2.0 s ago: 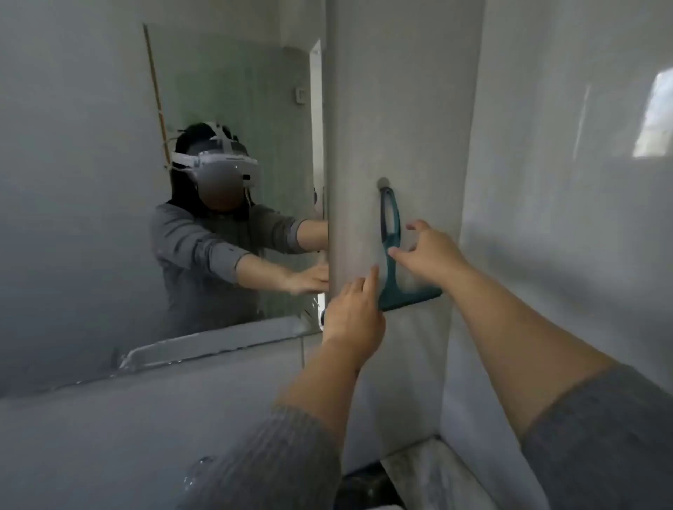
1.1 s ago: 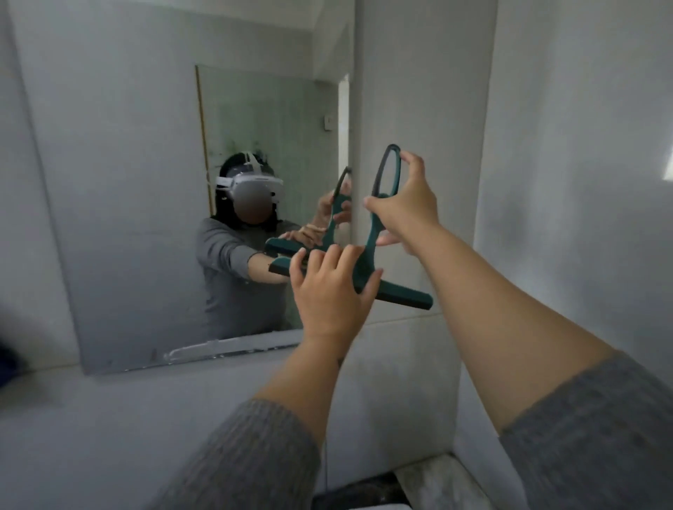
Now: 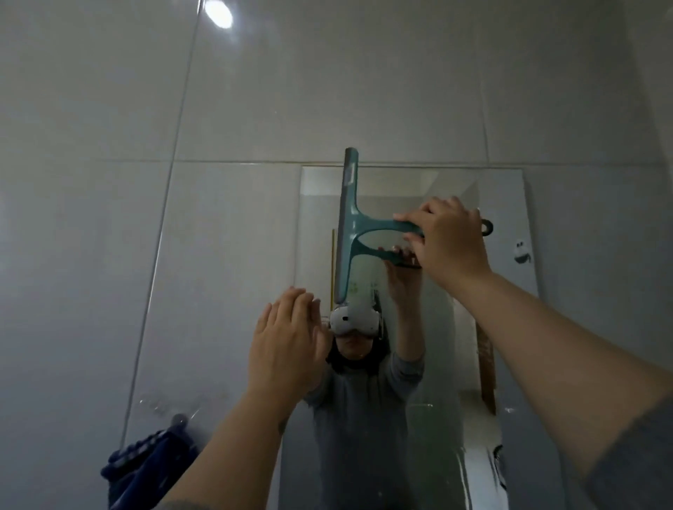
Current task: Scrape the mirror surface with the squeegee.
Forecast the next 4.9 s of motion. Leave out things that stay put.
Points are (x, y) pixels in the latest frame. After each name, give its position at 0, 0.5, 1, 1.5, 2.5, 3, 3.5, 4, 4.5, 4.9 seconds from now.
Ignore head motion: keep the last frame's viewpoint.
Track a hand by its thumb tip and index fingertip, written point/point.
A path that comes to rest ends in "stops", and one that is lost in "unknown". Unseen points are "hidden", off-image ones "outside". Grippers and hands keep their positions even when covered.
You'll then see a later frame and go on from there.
teal squeegee: (370, 224) (323, 175) (399, 181) (486, 199) (462, 254) (358, 270) (390, 280) (477, 288) (499, 334) (468, 354)
left hand: (322, 324)/(310, 300) (343, 332)/(310, 295) (347, 336)/(309, 292) (350, 330)/(308, 282) (353, 356)/(306, 301) (347, 353)/(302, 301) (349, 363)/(298, 313) (350, 379)/(300, 326) (349, 382)/(301, 328) (335, 391)/(287, 339)
right hand: (407, 228)/(398, 211) (346, 176)/(340, 160) (423, 188)/(417, 174) (507, 210)/(500, 202) (453, 260)/(459, 265) (352, 281)/(356, 285) (410, 291)/(408, 282) (493, 305)/(495, 297) (497, 350)/(501, 350) (461, 366)/(464, 364)

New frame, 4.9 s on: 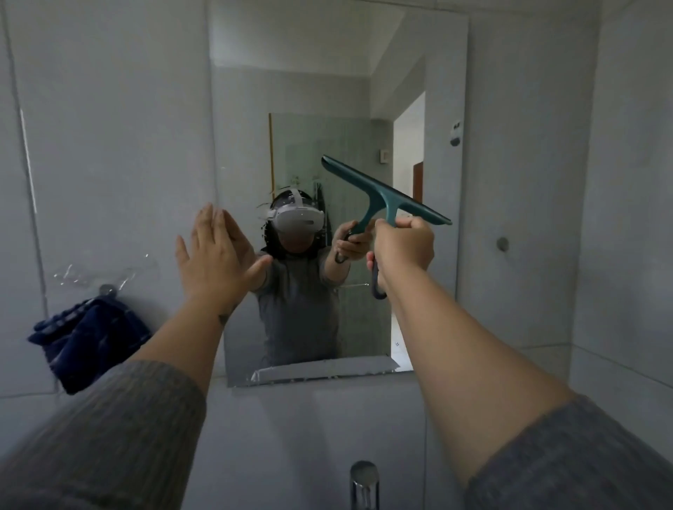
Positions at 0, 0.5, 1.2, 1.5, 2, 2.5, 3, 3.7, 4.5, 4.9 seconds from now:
teal squeegee: (391, 206) (300, 227) (381, 237) (411, 255) (405, 284) (362, 314) (302, 329) (319, 332) (397, 332) (415, 362)
left hand: (268, 253)/(213, 206) (242, 233)/(199, 198) (271, 272)/(240, 217) (274, 270)/(241, 219) (270, 275)/(244, 221) (264, 256)/(245, 222) (265, 275)/(244, 240) (286, 332)/(255, 277) (288, 335)/(259, 279) (298, 331)/(291, 283)
right hand: (385, 220)/(388, 218) (307, 252)/(309, 246) (396, 257)/(398, 247) (414, 275)/(421, 273) (403, 304)/(409, 302) (353, 332)/(360, 335) (304, 358)/(308, 349) (342, 345)/(339, 335) (411, 358)/(413, 348) (413, 387)/(420, 389)

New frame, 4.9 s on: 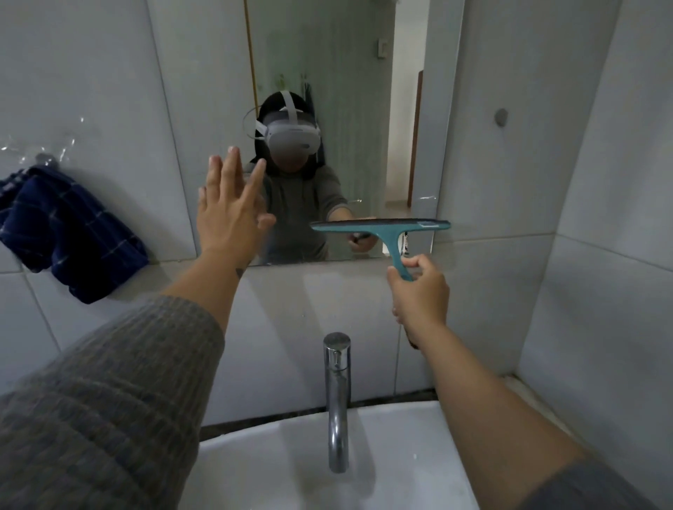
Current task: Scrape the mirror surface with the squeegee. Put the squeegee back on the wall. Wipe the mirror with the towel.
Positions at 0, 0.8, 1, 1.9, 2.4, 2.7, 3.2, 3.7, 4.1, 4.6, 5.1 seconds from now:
teal squeegee: (391, 241) (359, 292) (374, 294) (481, 213) (502, 203) stops
dark blue checked towel: (65, 231) (65, 231) (65, 231) (65, 231) (65, 231) (65, 231) (65, 231) (65, 231) (65, 231) (99, 245) (150, 105)
left hand: (271, 213)/(258, 158) (281, 227)/(270, 175) (327, 269)/(329, 229) (464, 247)/(477, 200) (494, 246)/(497, 201) (489, 253)/(492, 206) (378, 211)/(383, 194) (126, 200)/(139, 183) (30, 194)/(10, 160) (37, 203)/(20, 161) (47, 2)/outside
right hand: (388, 266)/(395, 266) (360, 313)/(365, 311) (378, 311)/(386, 307) (499, 147)/(524, 107) (491, 150)/(508, 119) (488, 157)/(508, 123) (421, 165)/(427, 138) (205, 207)/(207, 194) (70, 205)/(71, 175) (40, 195)/(49, 163) outside

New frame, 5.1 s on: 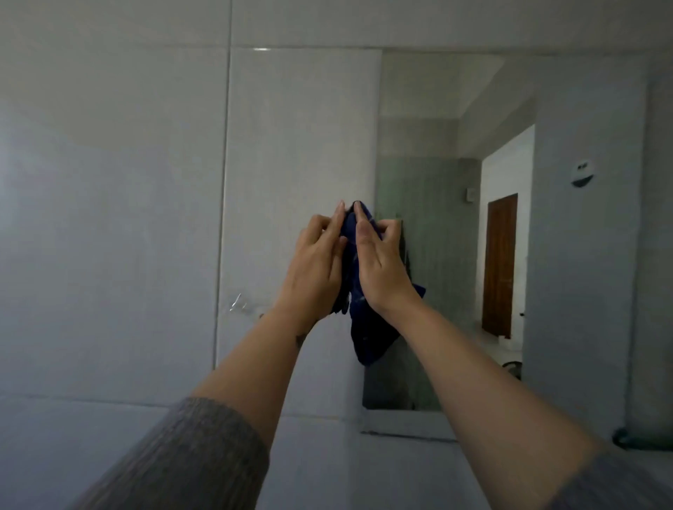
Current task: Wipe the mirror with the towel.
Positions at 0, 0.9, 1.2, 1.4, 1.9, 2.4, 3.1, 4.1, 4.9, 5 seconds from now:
dark blue checked towel: (363, 284) (432, 181) (427, 181) (423, 159) (442, 111) (550, 124) (565, 195) (447, 220) (582, 287) (570, 298)
left hand: (342, 235)/(340, 198) (389, 177)/(367, 145) (387, 206)/(357, 169) (393, 213)/(358, 172) (389, 216)/(355, 172) (395, 220)/(360, 175) (400, 220)/(360, 176) (413, 324)/(391, 268) stops
right hand: (350, 217)/(343, 207) (397, 172)/(388, 134) (389, 182)/(383, 146) (384, 146)/(387, 109) (412, 81)/(429, 45) (535, 88)/(559, 58) (546, 159)/(587, 135) (409, 223)/(414, 178) (560, 258)/(593, 230) (544, 267)/(578, 237)

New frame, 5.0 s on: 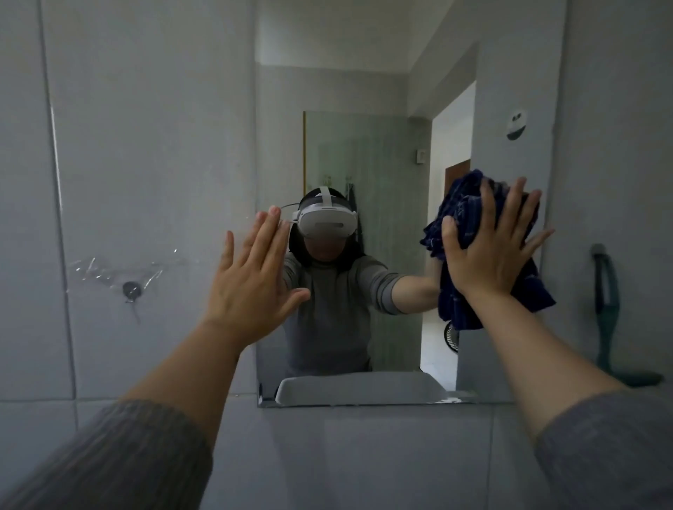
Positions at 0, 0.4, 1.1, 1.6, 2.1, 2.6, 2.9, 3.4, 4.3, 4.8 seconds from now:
dark blue checked towel: (482, 250) (374, 229) (400, 302) (480, 332) (357, 341) (348, 370) (439, 379) (478, 392) (328, 386) (304, 384)
left hand: (310, 289)/(281, 223) (273, 249)/(247, 194) (305, 259)/(283, 198) (310, 265)/(281, 200) (306, 257)/(283, 200) (296, 300)/(286, 254) (330, 354)/(315, 303) (334, 363)/(316, 309) (271, 386)/(256, 354) (253, 387)/(249, 370)
right hand: (450, 216)/(487, 181) (318, 213)/(343, 163) (349, 302)/(363, 247) (452, 299)/(487, 269) (305, 334)/(327, 281) (319, 408)/(299, 358) (396, 400)/(395, 344) (458, 368)/(499, 345) (284, 414)/(288, 347) (287, 380)/(277, 339)

